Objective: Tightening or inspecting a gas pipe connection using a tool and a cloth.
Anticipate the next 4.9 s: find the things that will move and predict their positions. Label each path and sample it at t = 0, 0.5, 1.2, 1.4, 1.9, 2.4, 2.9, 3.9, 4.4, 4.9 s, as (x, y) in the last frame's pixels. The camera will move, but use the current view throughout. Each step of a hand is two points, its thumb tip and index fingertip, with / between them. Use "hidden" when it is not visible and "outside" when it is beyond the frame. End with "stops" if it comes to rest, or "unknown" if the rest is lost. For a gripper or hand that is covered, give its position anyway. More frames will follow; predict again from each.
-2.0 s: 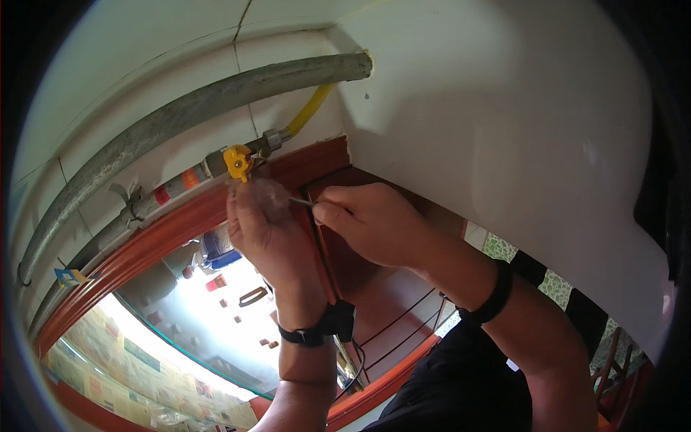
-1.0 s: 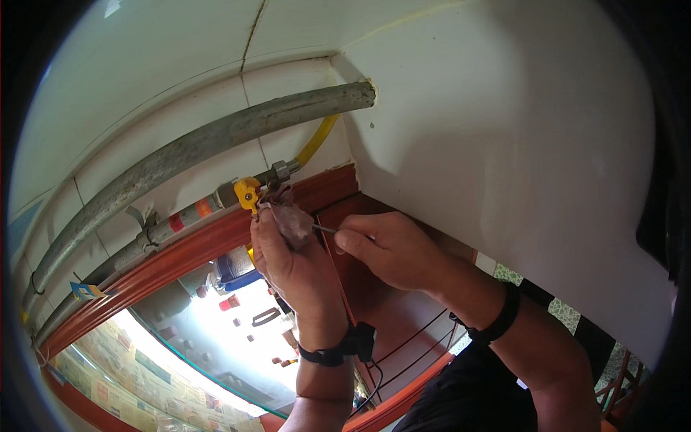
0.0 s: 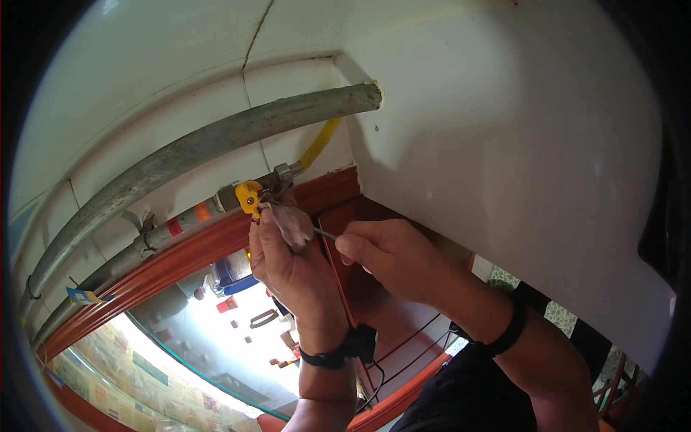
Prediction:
small pinkish-brown cloth: (292, 222) (291, 219) (294, 214) (298, 213) (295, 217) (300, 217) (293, 209) (301, 210) stops
orange-handled screwdriver: (329, 235) (330, 236) (330, 232) (332, 235) (330, 227) (349, 234) (333, 223) (336, 224) (335, 224) (335, 217)
left hand: (261, 213)/(285, 227) (260, 209)/(283, 216) (265, 204)/(286, 195) (275, 205)/(289, 191) (264, 212)/(278, 193) (266, 214)/(280, 185) (254, 208)/(281, 178) (261, 206)/(297, 172) (259, 200)/(299, 173) (260, 194)/(299, 171)
right hand: (342, 240)/(356, 258) (340, 241)/(355, 254) (341, 238)/(353, 255) (341, 242)/(355, 260) (340, 233)/(353, 243) (367, 246)/(381, 261) (347, 230)/(369, 244) (348, 229)/(369, 249) (345, 230)/(369, 257) (345, 218)/(370, 247)

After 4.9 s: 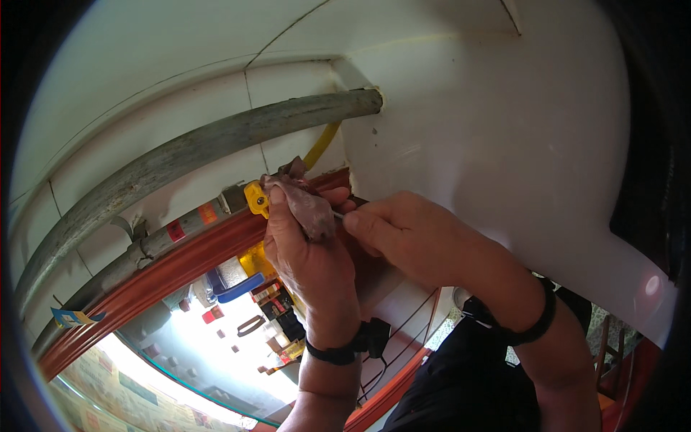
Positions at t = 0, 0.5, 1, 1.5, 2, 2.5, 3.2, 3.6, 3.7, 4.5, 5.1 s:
small pinkish-brown cloth: (308, 206) (310, 208) (317, 209) (328, 224) (313, 217) (334, 221) (326, 210) (330, 209) (336, 202) (324, 219) (347, 209)
orange-handled screwdriver: (340, 216) (339, 219) (346, 227) (360, 247) (339, 244) (357, 251) (357, 240) (356, 242) (358, 233) (352, 245) (388, 241)
left hand: (264, 195)/(301, 172) (267, 200)/(304, 181) (274, 193)/(308, 180) (294, 211)/(329, 198) (279, 201)/(315, 188) (305, 209)/(337, 204) (291, 196)/(328, 181) (299, 196)/(334, 188) (303, 192)/(336, 183) (294, 207)/(322, 200) (321, 195)/(327, 174)
right hand: (352, 217)/(373, 244) (350, 223)/(380, 256) (350, 229)/(373, 265) (366, 249)/(380, 276) (342, 250)/(354, 269) (359, 258)/(374, 269) (365, 243)/(373, 265) (363, 242)/(368, 272) (363, 241)/(367, 269) (357, 244)/(360, 271) (409, 259)/(422, 280)

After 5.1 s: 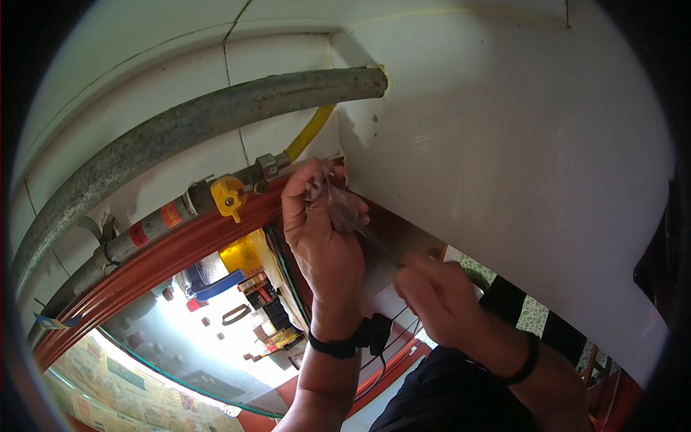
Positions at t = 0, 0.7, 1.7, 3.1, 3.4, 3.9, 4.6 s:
small pinkish-brown cloth: (337, 206) (317, 231) stops
orange-handled screwdriver: (381, 246) (328, 235) (328, 232) stops
left hand: (307, 190)/(317, 165) (273, 207)/(279, 175) (277, 206)/(277, 176) (280, 201)/(284, 190) (274, 204)/(279, 189) (280, 207)/(286, 188) (279, 209)/(279, 183)
right hand: (403, 269)/(415, 292) (345, 244)/(363, 281) (346, 235)/(368, 277) (347, 233)/(371, 279) (345, 231)/(369, 275) (350, 234)/(375, 277) (350, 235)/(377, 277)

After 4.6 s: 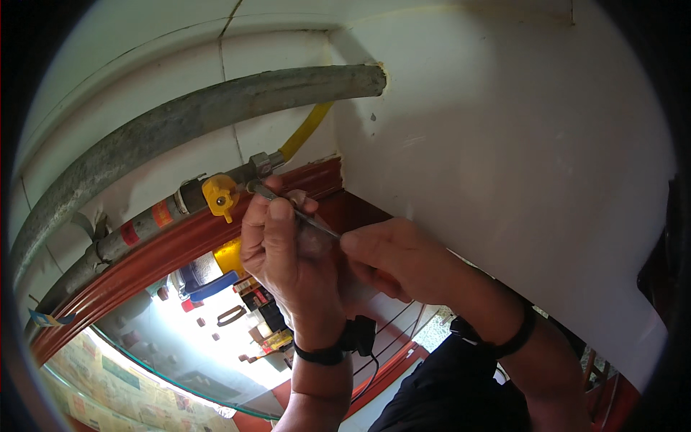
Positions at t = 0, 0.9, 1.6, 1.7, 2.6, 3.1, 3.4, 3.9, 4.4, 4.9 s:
small pinkish-brown cloth: (312, 234) (312, 234) (312, 237) (308, 235) (309, 233) (308, 237) (309, 239) (309, 238) (320, 233) (354, 236)
orange-handled screwdriver: (328, 232) (328, 230) (327, 231) (324, 230) (326, 228) (324, 232) (325, 234) (324, 236) (336, 228) (379, 244)
left hand: (274, 209)/(274, 182) (273, 209)/(275, 174) (272, 208)/(275, 177) (271, 208)/(274, 177) (272, 205)/(280, 182) (271, 209)/(280, 184) (272, 213)/(279, 186) (269, 211)/(278, 185) (279, 204)/(291, 181) (319, 222)/(325, 182)
right hand: (347, 238)/(375, 280) (346, 234)/(374, 276) (347, 234)/(375, 278) (346, 234)/(374, 278) (346, 231)/(372, 277) (341, 232)/(368, 280) (343, 239)/(371, 283) (339, 237)/(367, 286) (353, 235)/(378, 280) (395, 260)/(409, 302)

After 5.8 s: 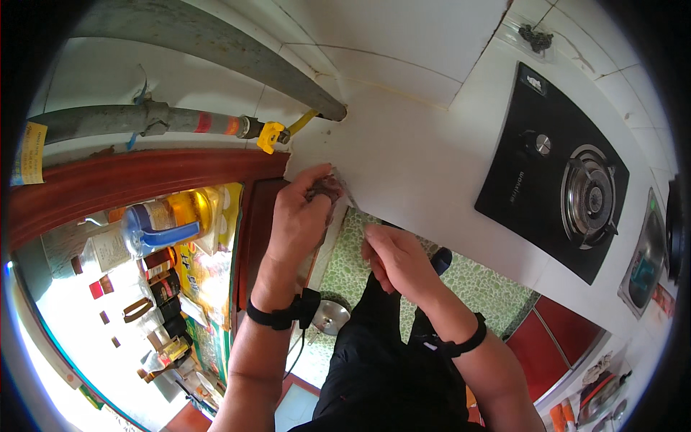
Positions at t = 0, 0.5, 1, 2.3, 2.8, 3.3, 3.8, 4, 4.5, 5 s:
small pinkish-brown cloth: (324, 192) (311, 197) (341, 224) (380, 135) (362, 122) (347, 156) (344, 186) (323, 130) (363, 193) (322, 151)
orange-handled screwdriver: (360, 215) (360, 218) (339, 249) (237, 271) (244, 263) (241, 261) (243, 262) (241, 261) (242, 263) (240, 268)
left hand: (322, 198)/(332, 173) (310, 203)/(313, 180) (320, 222)/(343, 209) (206, 245)/(216, 259) (217, 240)/(226, 250) (217, 240)/(226, 251) (216, 240)/(226, 249) (214, 238)/(224, 247) (215, 239)/(222, 249) (214, 242)/(222, 256)
right hand: (371, 227)/(370, 260) (367, 234)/(368, 254) (365, 261)/(362, 234) (394, 155)/(389, 128) (378, 133)/(371, 123) (357, 151)/(351, 144) (356, 179)/(348, 176) (334, 125)/(323, 120) (359, 179)/(359, 172) (335, 124)/(322, 113)

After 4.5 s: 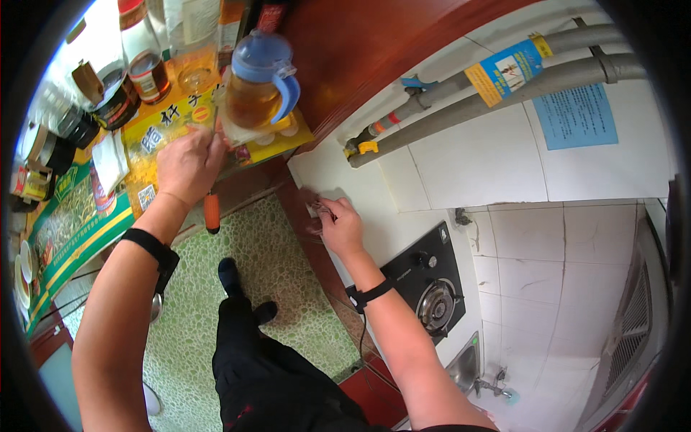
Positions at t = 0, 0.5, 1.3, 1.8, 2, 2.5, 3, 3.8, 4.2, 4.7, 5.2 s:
small pinkish-brown cloth: (316, 214) (342, 173) (325, 150) (336, 153) (330, 149) (347, 148) (342, 148) (313, 157) (309, 154) (340, 173) (323, 173)
orange-handled screwdriver: (213, 176) (202, 178) (179, 177) (167, 174) (164, 174) (169, 175) (179, 178) (181, 178) (191, 180) (219, 179) (221, 179)
left hand: (223, 135)/(208, 147) (214, 135)/(195, 151) (199, 127)/(179, 147) (184, 125)/(173, 143) (179, 123)/(175, 138) (184, 126)/(176, 142) (194, 128)/(181, 150) (196, 131)/(180, 147) (204, 135)/(186, 153) (227, 140)/(211, 152) (229, 139)/(213, 152)
right hand: (326, 204)/(325, 201) (368, 170)/(361, 157) (334, 150)/(331, 147) (339, 156)/(333, 150) (336, 144)/(329, 141) (350, 145)/(348, 140) (348, 145)/(340, 143) (316, 160)/(312, 155) (324, 152)/(327, 150) (360, 163)/(351, 162) (339, 159)/(336, 156)

